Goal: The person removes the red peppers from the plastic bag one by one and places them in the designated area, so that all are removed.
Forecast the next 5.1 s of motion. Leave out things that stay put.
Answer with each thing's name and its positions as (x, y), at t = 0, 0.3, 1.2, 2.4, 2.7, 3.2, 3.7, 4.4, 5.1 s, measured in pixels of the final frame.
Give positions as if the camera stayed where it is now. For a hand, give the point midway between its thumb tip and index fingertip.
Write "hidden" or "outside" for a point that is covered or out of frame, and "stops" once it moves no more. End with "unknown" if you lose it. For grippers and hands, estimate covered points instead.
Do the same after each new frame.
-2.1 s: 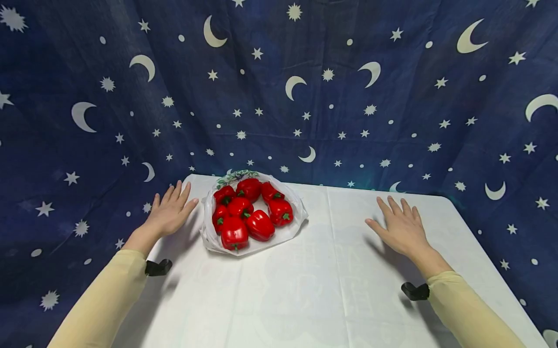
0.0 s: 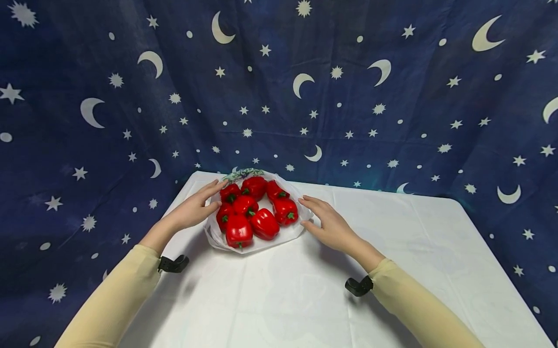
red bell pepper: (286, 212) (286, 212) (284, 208) (284, 206) (284, 206) (285, 207) (291, 208) (330, 202) (353, 197)
right hand: (302, 212) (290, 214) (285, 208) (285, 207) (284, 207) (284, 208) (291, 209) (333, 202) (357, 196)

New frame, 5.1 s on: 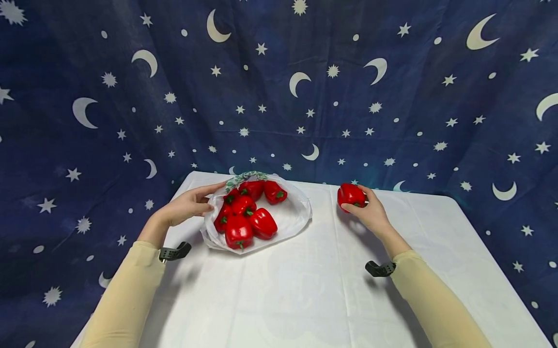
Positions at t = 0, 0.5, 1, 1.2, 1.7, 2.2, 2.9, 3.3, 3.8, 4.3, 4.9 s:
right hand: (354, 194) (350, 193) (349, 193) (349, 193) (348, 193) (351, 193) (333, 183) (282, 209) (265, 215) (258, 216) (259, 219)

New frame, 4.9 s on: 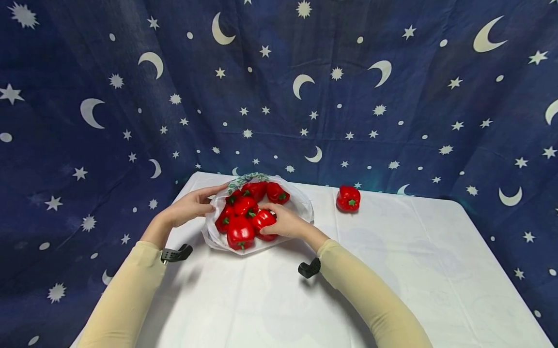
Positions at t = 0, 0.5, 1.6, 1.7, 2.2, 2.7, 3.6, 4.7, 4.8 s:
red bell pepper: (265, 223) (269, 222) (271, 219) (272, 219) (274, 215) stops
right hand: (261, 220) (268, 219) (272, 216) stops

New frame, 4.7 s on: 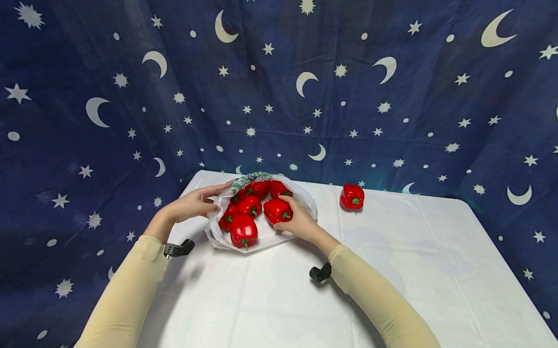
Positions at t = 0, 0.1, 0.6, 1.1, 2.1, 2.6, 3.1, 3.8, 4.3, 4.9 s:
red bell pepper: (278, 212) (278, 212) (287, 210) (323, 203) (383, 193) (387, 196) (385, 198) stops
right hand: (277, 211) (278, 211) (289, 212) (326, 205) (385, 192) (388, 195) (388, 198) (387, 199) (387, 198) (398, 191)

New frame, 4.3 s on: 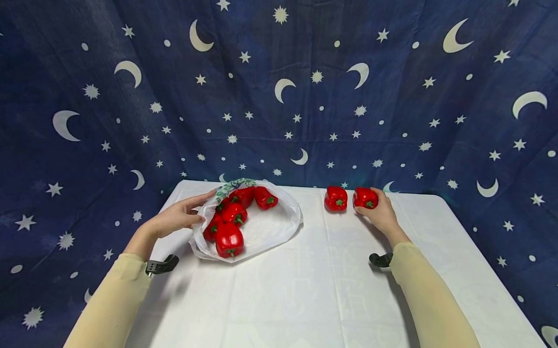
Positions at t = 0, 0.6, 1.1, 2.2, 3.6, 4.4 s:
red bell pepper: (229, 240) (229, 240) (229, 240) (229, 240) (231, 237) (261, 224)
right hand: (369, 198) (377, 190) (352, 186) (249, 242) (231, 234) (261, 217)

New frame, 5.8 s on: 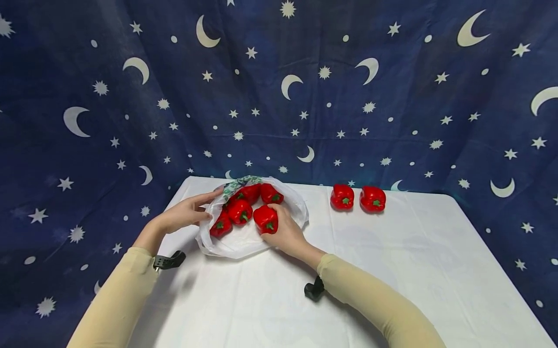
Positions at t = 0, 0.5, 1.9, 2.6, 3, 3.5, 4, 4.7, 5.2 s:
red bell pepper: (266, 219) (272, 216) (350, 193) (391, 191) (404, 193) (409, 201) (406, 203) stops
right hand: (267, 221) (272, 218) (352, 193) (396, 190) (409, 192) (415, 201) (413, 203) (411, 203) (420, 199)

